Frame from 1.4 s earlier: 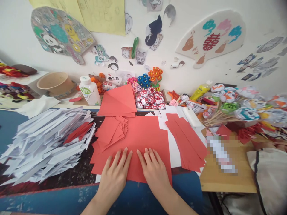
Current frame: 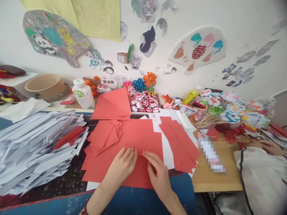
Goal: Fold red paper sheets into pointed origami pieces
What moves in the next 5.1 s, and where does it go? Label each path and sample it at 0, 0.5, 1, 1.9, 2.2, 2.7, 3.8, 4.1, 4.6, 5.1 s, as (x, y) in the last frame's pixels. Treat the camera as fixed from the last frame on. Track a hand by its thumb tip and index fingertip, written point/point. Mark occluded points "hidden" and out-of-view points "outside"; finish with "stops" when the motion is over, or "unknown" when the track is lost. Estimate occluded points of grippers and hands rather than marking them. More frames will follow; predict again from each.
red paper strip with folds: (139, 153) (143, 149) (145, 146) (142, 159) stops
left hand: (132, 157)/(138, 151) (141, 145)/(143, 151) (143, 153)/(145, 152) (136, 146)/(137, 150) (137, 149)/(140, 149) (139, 151)/(143, 148) (133, 153)/(140, 142) stops
right hand: (153, 161)/(144, 152) (144, 146)/(139, 138) (144, 147)/(140, 142) (146, 145)/(145, 148) (147, 147)/(144, 148) (147, 149)/(142, 145) (148, 152)/(142, 143) stops

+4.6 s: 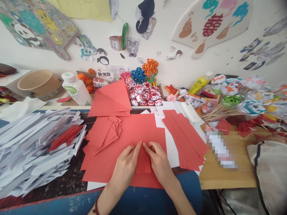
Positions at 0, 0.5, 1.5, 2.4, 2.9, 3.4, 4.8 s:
red paper strip with folds: (143, 159) (144, 158) (143, 160) (142, 162) (139, 164) (144, 147) (141, 158)
left hand: (135, 155)/(142, 142) (133, 154)/(142, 141) (131, 159)/(143, 145) (134, 150)/(133, 152) (141, 150)/(139, 155) (130, 149)/(130, 145) (136, 147)/(138, 145)
right hand: (150, 150)/(142, 142) (151, 151)/(142, 143) (154, 156)/(145, 145) (153, 155)/(145, 152) (144, 151)/(143, 154) (153, 152)/(154, 153) (149, 147)/(146, 147)

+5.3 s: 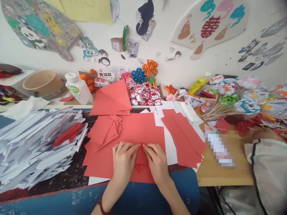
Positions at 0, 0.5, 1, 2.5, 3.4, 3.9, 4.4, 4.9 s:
left hand: (136, 147)/(140, 145) (135, 150)/(140, 144) (134, 151)/(141, 145) (133, 152)/(140, 146) (132, 155)/(141, 145) (133, 157)/(143, 148) (131, 158)/(140, 146) (127, 163)/(133, 152)
right hand: (148, 149)/(142, 146) (148, 151)/(143, 144) (147, 152)/(142, 144) (146, 152)/(142, 144) (146, 153)/(142, 144) (150, 158)/(146, 148) (145, 154)/(142, 143) (146, 153)/(142, 143)

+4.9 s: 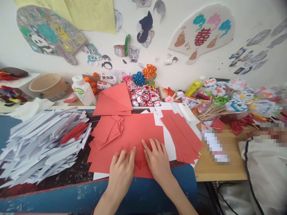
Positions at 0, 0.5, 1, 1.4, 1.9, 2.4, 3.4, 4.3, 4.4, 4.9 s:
red paper strip with folds: (139, 155) (141, 153) (140, 135) (140, 132) (140, 132) (140, 133) stops
left hand: (129, 159)/(135, 148) (137, 148)/(138, 149) (133, 134)/(134, 135) (133, 129)/(136, 128) (135, 129)/(138, 127) (133, 130)/(140, 128) (137, 135)/(137, 133) (133, 136)/(137, 132) (130, 136)/(136, 130) (136, 130)/(136, 130)
right hand: (146, 150)/(143, 141) (144, 144)/(143, 143) (147, 132)/(146, 133) (147, 130)/(145, 129) (147, 130)/(143, 127) (147, 129)/(143, 129) (149, 133)/(144, 132) (154, 137)/(143, 132) (157, 138)/(144, 132) (148, 133)/(143, 130)

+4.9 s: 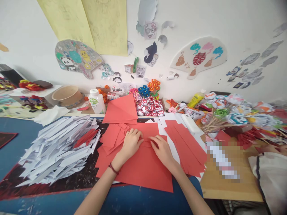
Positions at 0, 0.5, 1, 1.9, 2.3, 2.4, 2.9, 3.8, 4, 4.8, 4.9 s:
left hand: (142, 138)/(142, 138) (144, 140)/(144, 143) (148, 145)/(146, 146) (141, 140)/(142, 138) (142, 141)/(143, 140) (142, 141)/(142, 141) (141, 140)/(146, 141) (143, 145)/(144, 144) (143, 145)/(144, 145) (138, 147)/(144, 142) (137, 146)/(143, 141)
right hand: (153, 141)/(148, 138) (147, 142)/(148, 146) (156, 138)/(154, 141) (151, 142)/(152, 142) (151, 141)/(151, 142) (152, 142)/(151, 143) (153, 141)/(149, 143) (153, 143)/(150, 146) (154, 144)/(150, 147) (157, 148)/(150, 145) (157, 149)/(150, 145)

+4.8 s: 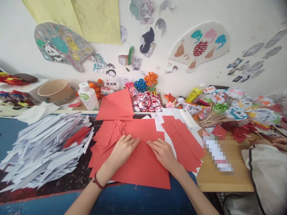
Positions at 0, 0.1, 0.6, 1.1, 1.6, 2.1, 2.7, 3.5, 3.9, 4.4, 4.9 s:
red paper strip with folds: (143, 143) (143, 143) (143, 141) (144, 143) (144, 143) (142, 155) (91, 133) (96, 130) stops
small red paper sheet: (105, 135) (105, 135) (105, 135) (105, 135) (105, 135) (105, 135) (105, 135) (109, 132) (107, 130) (111, 133) (111, 132)
left hand: (134, 144)/(140, 139) (133, 144)/(140, 139) (140, 140)/(139, 140) (137, 145)/(137, 146) (139, 145)/(139, 147) (137, 158)/(135, 162) (97, 142)/(98, 135) (107, 141)/(105, 137) (101, 145)/(104, 141) (112, 145)/(109, 148) (114, 144)/(112, 136)
right hand: (154, 145)/(146, 142) (154, 146)/(147, 142) (148, 140)/(146, 140) (153, 145)/(149, 147) (149, 142)/(147, 145) (154, 152)/(147, 156) (148, 146)/(144, 146) stops

